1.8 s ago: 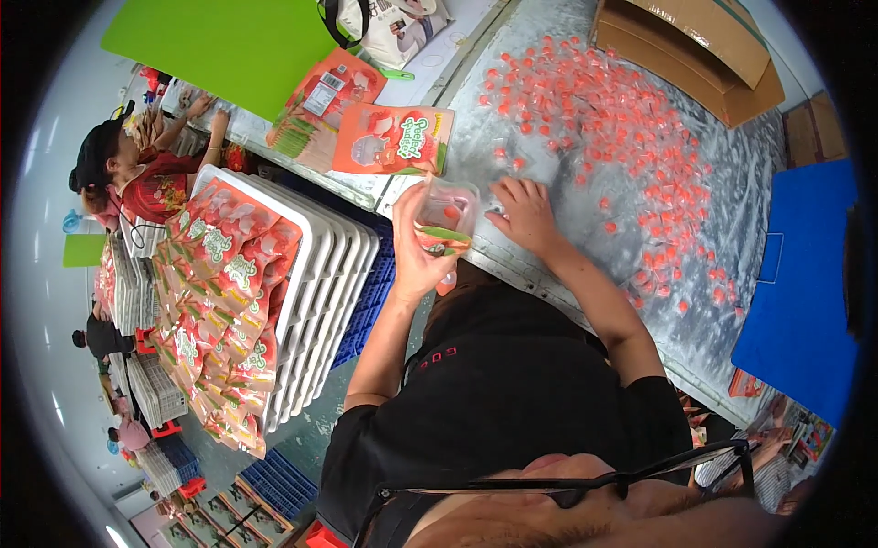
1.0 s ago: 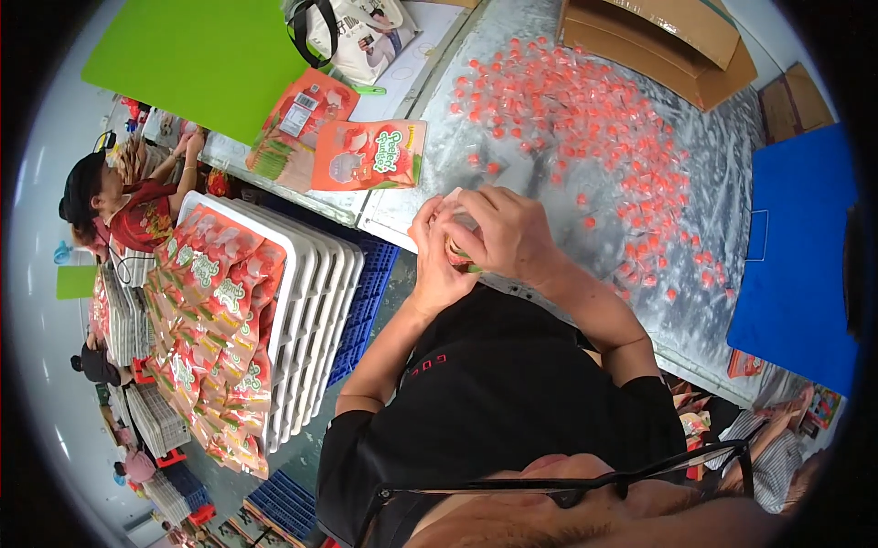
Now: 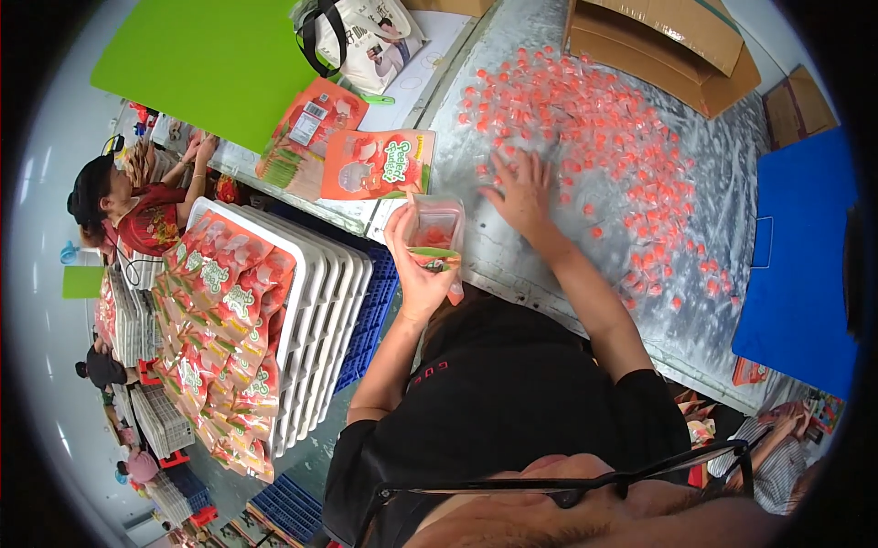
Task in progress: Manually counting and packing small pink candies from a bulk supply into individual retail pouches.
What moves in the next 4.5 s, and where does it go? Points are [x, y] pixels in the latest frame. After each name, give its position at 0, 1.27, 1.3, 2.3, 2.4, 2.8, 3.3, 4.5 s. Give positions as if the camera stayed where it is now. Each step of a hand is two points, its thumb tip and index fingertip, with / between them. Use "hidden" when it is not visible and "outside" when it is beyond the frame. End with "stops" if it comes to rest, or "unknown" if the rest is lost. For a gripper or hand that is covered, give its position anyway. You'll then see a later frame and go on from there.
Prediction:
red candy pouch: [436, 241] [427, 241] [428, 241] [468, 246] [476, 244] [502, 231] [488, 209] [513, 236]
handful of pink wrapped candies: hidden [510, 216] [510, 216] [523, 223] [540, 209] [536, 187] [493, 206] hidden
right hand: [485, 188]/[495, 154] [545, 220]/[541, 190] [549, 222]/[544, 191] [509, 224]/[510, 217] [523, 205]/[527, 204] [550, 177]/[538, 172] [508, 221]/[505, 203] [524, 223]/[514, 211]

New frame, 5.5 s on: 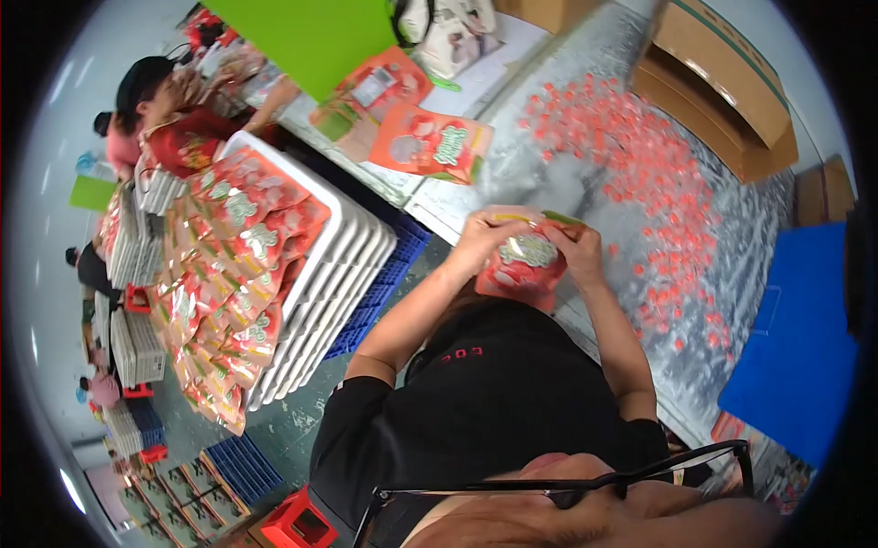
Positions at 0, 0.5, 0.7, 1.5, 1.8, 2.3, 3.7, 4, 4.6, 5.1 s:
red candy pouch: [523, 260] [525, 241] [529, 244] [472, 250] [243, 229] [257, 227] [283, 235] stops
red candy pouch: [431, 144] [431, 144] [431, 144] [431, 144] [431, 144] [431, 144] [431, 144] [428, 145] [462, 159] [513, 217]
left hand: [523, 225]/[529, 218] [556, 265]/[546, 215] [557, 268]/[548, 218] [436, 208]/[450, 210] [238, 235]/[232, 230] [302, 180]/[280, 166] [340, 170]/[328, 160] [485, 178]/[460, 154] [489, 181]/[476, 184] [519, 233]/[516, 236]
right hand: [547, 229]/[544, 222] [550, 215]/[547, 212] [552, 217]/[546, 212] [504, 196]/[491, 188] [500, 183]/[489, 179] [447, 200]/[441, 191] [469, 248]/[459, 228] [570, 270]/[586, 243] [620, 223]/[644, 202] [524, 263]/[533, 247]

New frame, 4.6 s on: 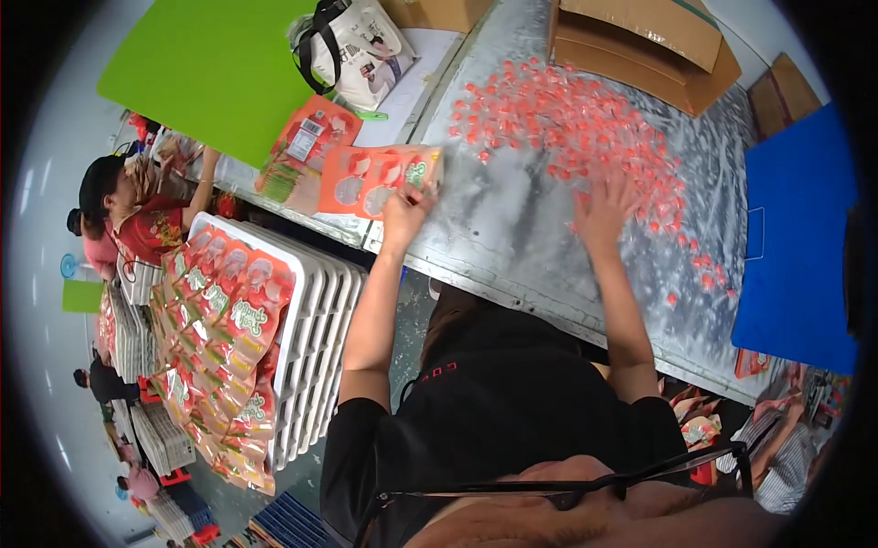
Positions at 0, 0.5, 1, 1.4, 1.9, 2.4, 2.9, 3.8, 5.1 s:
red candy pouch: [401, 182] [460, 224] [457, 251] [485, 278] [455, 261] [449, 258] [458, 250] [489, 242] [465, 240]
handful of pink wrapped candies: hidden hidden hidden hidden hidden [538, 204] [520, 219] [533, 223] hidden
left hand: [431, 196]/[420, 203] [470, 238]/[468, 242] [507, 265]/[501, 256] [493, 304]/[521, 242] [458, 276]/[462, 220] [454, 274]/[454, 219] [461, 268]/[453, 213] [503, 262]/[505, 208] [473, 259]/[457, 206]
right hand: [571, 195]/[588, 166] [484, 266]/[486, 247] [483, 288]/[480, 276] [502, 295]/[500, 284] [527, 199]/[538, 171] [545, 239]/[548, 214] [513, 236]/[514, 207] [536, 217]/[525, 204] [572, 240]/[582, 209]

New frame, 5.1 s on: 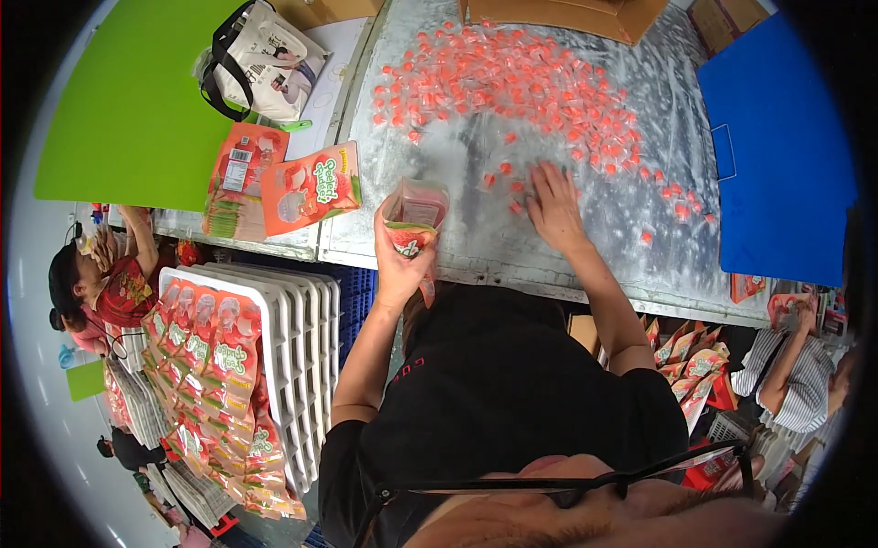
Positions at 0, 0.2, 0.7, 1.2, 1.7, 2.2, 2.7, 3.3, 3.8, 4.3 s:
red candy pouch: [414, 229] [418, 228] [426, 228] [449, 229] [458, 234] [462, 243] [426, 222] [417, 229] stops
handful of pink wrapped candies: [516, 189] [519, 192] [523, 205] [511, 198] [472, 210] hidden hidden hidden hidden hidden
left hand: [426, 247]/[396, 198] [431, 246]/[402, 197] [437, 244]/[411, 196] [463, 251]/[450, 198] [472, 252]/[458, 198] [479, 253]/[465, 198] [439, 246]/[412, 194] [432, 241]/[400, 205] [432, 248]/[400, 204] [425, 244]/[397, 210]
right hand: [528, 200]/[532, 166] [503, 207]/[505, 167] [519, 207]/[519, 175] [505, 192]/[506, 183] [467, 202]/[463, 195] [471, 224]/[456, 199] [559, 173]/[568, 150] [542, 208]/[538, 185] [535, 226]/[527, 200] [550, 191]/[539, 174]

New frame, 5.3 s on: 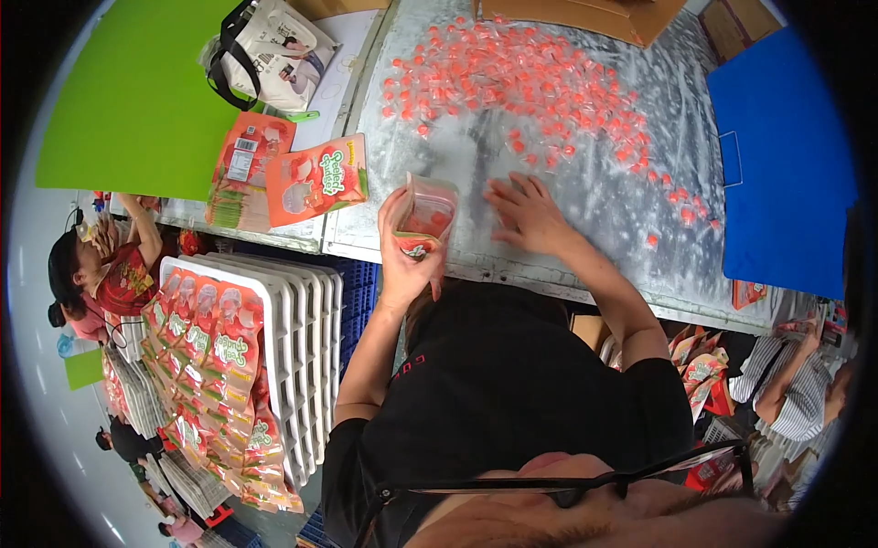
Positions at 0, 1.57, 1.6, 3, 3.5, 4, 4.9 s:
red candy pouch: [424, 225] [452, 205] [454, 208] [437, 214] [451, 231] [447, 235] [444, 241]
left hand: [433, 248]/[408, 197] [490, 231]/[422, 188] [492, 236]/[426, 188] [435, 223]/[431, 204] [421, 215]/[431, 208] [409, 212]/[422, 211] [419, 215]/[423, 204]
right hand: [500, 229]/[491, 195] [477, 221]/[470, 209] [482, 226]/[473, 213] [465, 209]/[454, 184] [462, 198]/[457, 196] [457, 200]/[452, 194] [444, 209]/[435, 202]

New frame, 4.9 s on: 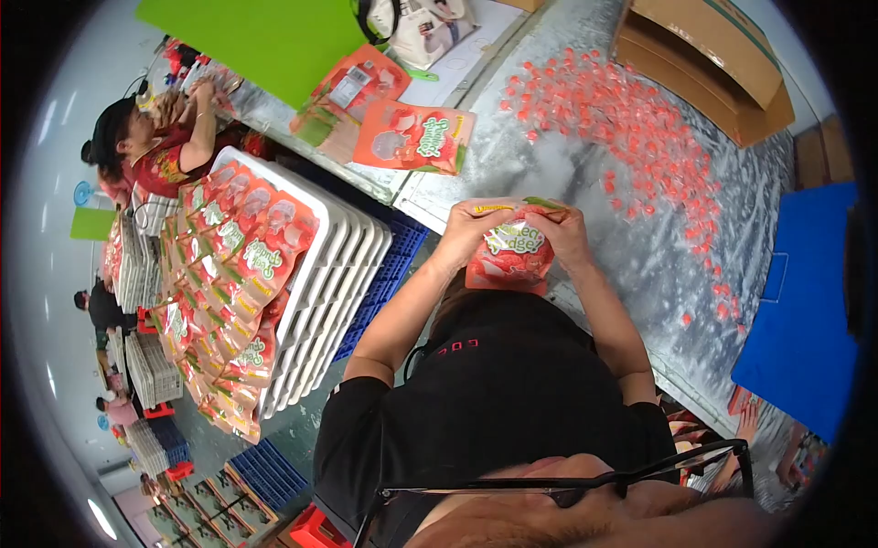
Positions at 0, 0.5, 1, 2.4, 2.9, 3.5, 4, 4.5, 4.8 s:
red candy pouch: [513, 245] [482, 234] [266, 236] [276, 240] stops
red candy pouch: [414, 137] [414, 137] [414, 137] [417, 135] [460, 177] [457, 224] [510, 258] [514, 248] [514, 249]
red candy pouch: hidden hidden hidden hidden [469, 147] [489, 172] stops
left hand: [508, 212]/[515, 204] [453, 197]/[465, 195] [236, 266]/[213, 279] [471, 152]/[456, 147] [499, 191]/[486, 197] [527, 214]/[515, 214] [511, 278]/[549, 220] [507, 268]/[524, 215] [506, 270]/[524, 216]
right hand: [530, 216]/[524, 206] [518, 191]/[508, 187] [534, 191]/[523, 190] [549, 216]/[540, 218] [511, 205]/[507, 189] [497, 256]/[489, 226] [543, 279]/[545, 265] [582, 237]/[595, 209] [624, 249]/[634, 225]

